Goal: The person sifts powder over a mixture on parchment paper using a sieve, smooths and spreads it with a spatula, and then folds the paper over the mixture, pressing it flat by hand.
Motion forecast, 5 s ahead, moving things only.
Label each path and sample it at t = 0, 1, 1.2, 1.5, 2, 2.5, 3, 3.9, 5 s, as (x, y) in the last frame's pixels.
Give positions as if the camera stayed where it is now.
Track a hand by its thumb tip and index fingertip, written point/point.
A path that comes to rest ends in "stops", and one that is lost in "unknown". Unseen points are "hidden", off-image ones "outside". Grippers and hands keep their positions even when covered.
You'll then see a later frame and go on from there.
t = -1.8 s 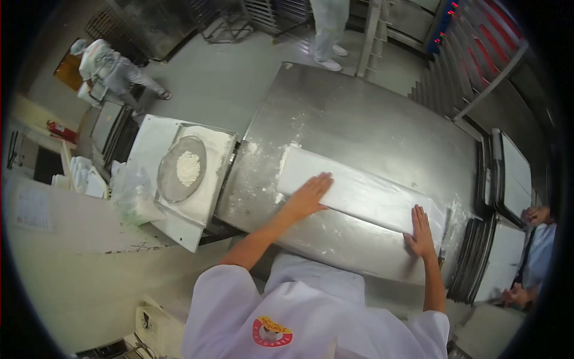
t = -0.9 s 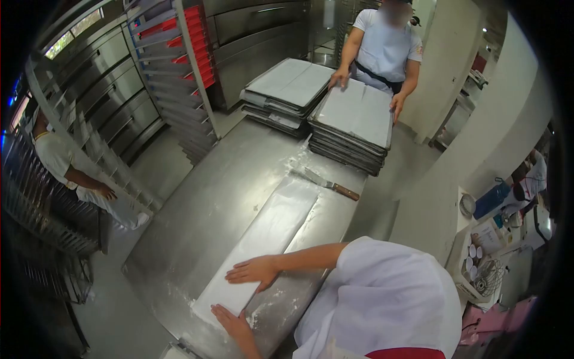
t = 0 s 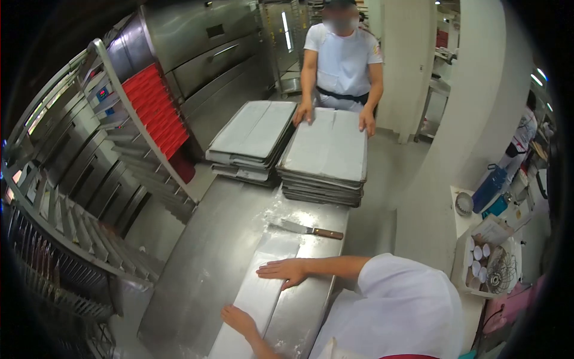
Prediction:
folded white parchment paper with mixture inside: (258, 296) (257, 297) (257, 299) (261, 289) (251, 306) (253, 316) (255, 307) (257, 305) (250, 308)
left hand: (234, 307)/(232, 307) (217, 342)/(215, 343) (228, 313)/(224, 314) (249, 282)/(244, 282) (244, 281)/(241, 281) (221, 342)/(216, 340) (222, 347)/(218, 345) (280, 314)/(262, 304) outside/(231, 355)
right hand: (283, 292)/(260, 275) (231, 313)/(229, 310) (238, 292)/(240, 290) (244, 273)/(246, 271) (251, 264)/(248, 265) (258, 263)/(253, 263) (226, 338)/(224, 335) (250, 283)/(247, 283) (264, 340)/(239, 338)

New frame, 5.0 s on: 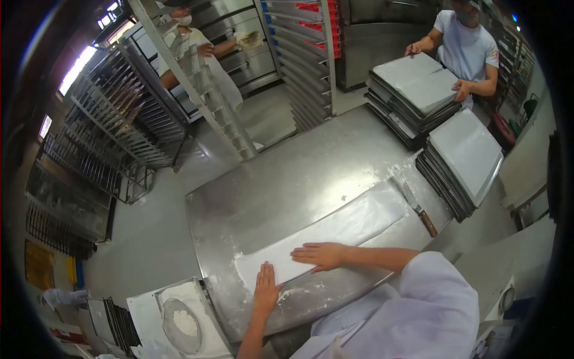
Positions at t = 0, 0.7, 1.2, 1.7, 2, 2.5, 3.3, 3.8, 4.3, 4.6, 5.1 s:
folded white parchment paper with mixture inside: (325, 237) (336, 233) (332, 235) (310, 246) (303, 251) (308, 247) (320, 242) (314, 245) (308, 248) (311, 245) (322, 242)
left hand: (283, 285)/(270, 266) (340, 260)/(327, 236) (334, 260)/(327, 237) (282, 284)/(271, 265) (277, 286)/(266, 268) (277, 287)/(266, 267) (360, 243)/(351, 223) (307, 272)/(294, 254) (284, 282)/(270, 267) (275, 285)/(268, 269) (280, 270)/(272, 259)
right hand: (312, 273)/(295, 257) (372, 240)/(360, 216) (370, 238)/(360, 214) (363, 241)/(353, 218) (306, 276)/(290, 258) (326, 262)/(310, 248) (373, 233)/(360, 219) (373, 234)/(360, 219) (300, 277)/(283, 264) (307, 272)/(289, 259) (369, 237)/(357, 225)

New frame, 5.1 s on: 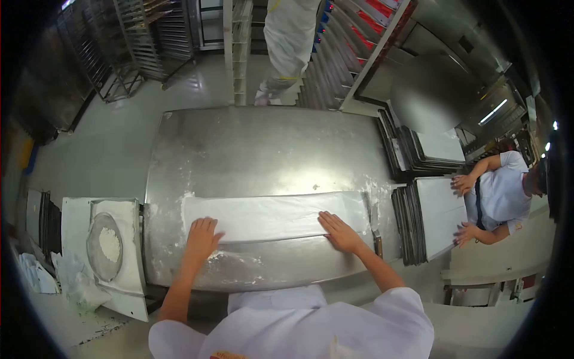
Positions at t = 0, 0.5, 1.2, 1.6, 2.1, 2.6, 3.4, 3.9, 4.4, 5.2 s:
folded white parchment paper with mixture inside: (278, 218) (278, 218) (257, 218) (264, 219) (295, 217) (306, 217) (301, 215) (284, 215) (286, 217) (301, 217)
left hand: (225, 228)/(221, 213) (258, 201)/(261, 195) (212, 202)/(213, 196) (212, 200)/(213, 195) (210, 198)/(210, 196) (332, 197)/(330, 194) (268, 198)/(266, 194) (222, 196)/(221, 193) (226, 198)/(224, 199) (278, 219)/(279, 205)
right hand: (324, 236)/(318, 219) (326, 238)/(324, 217) (226, 202)/(225, 198) (279, 199)/(277, 196) (329, 196)/(328, 194) (330, 197)/(334, 194) (331, 196)/(335, 195) (306, 195)/(307, 195) (241, 204)/(242, 199) (333, 201)/(334, 189)

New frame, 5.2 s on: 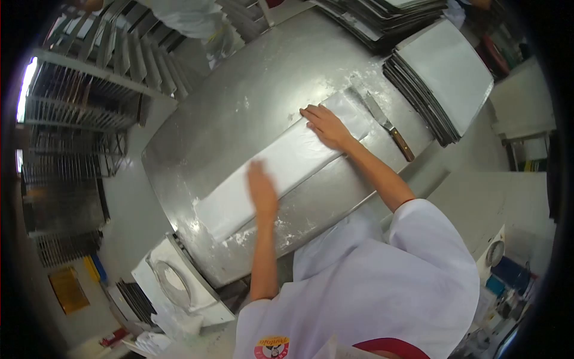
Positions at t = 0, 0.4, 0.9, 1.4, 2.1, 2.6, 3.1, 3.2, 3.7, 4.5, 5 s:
folded white parchment paper with mixture inside: (287, 162) (276, 170) (262, 181) (259, 181) (273, 170) (276, 171) (269, 174) (268, 175) (257, 182) (251, 186) (263, 177)
left hand: (267, 177)/(259, 163) (287, 165)/(269, 151) (233, 216)/(216, 204) (241, 225)/(221, 209) (239, 225)/(222, 208) (333, 160)/(310, 135) (288, 192)/(262, 172) (279, 200)/(252, 181) (242, 225)/(218, 213) (233, 229)/(214, 217) (233, 229)/(214, 216)
right hand: (309, 124)/(303, 111) (308, 124)/(301, 110) (306, 126)/(299, 111) (248, 221)/(227, 208) (322, 165)/(307, 139) (332, 159)/(319, 127) (330, 159)/(317, 127) (329, 159)/(317, 128) (325, 163)/(313, 132) (254, 214)/(233, 191) (321, 165)/(303, 138)

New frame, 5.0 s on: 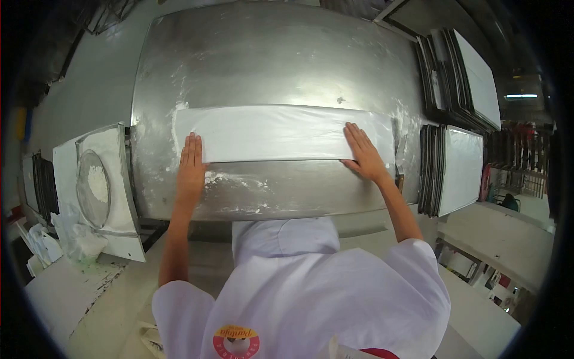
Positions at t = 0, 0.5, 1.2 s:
left hand: (206, 163)/(198, 136) (328, 109)/(326, 104) (205, 111)/(205, 106)
right hand: (341, 161)/(346, 128) (354, 159)/(359, 130) (350, 159)/(359, 131)

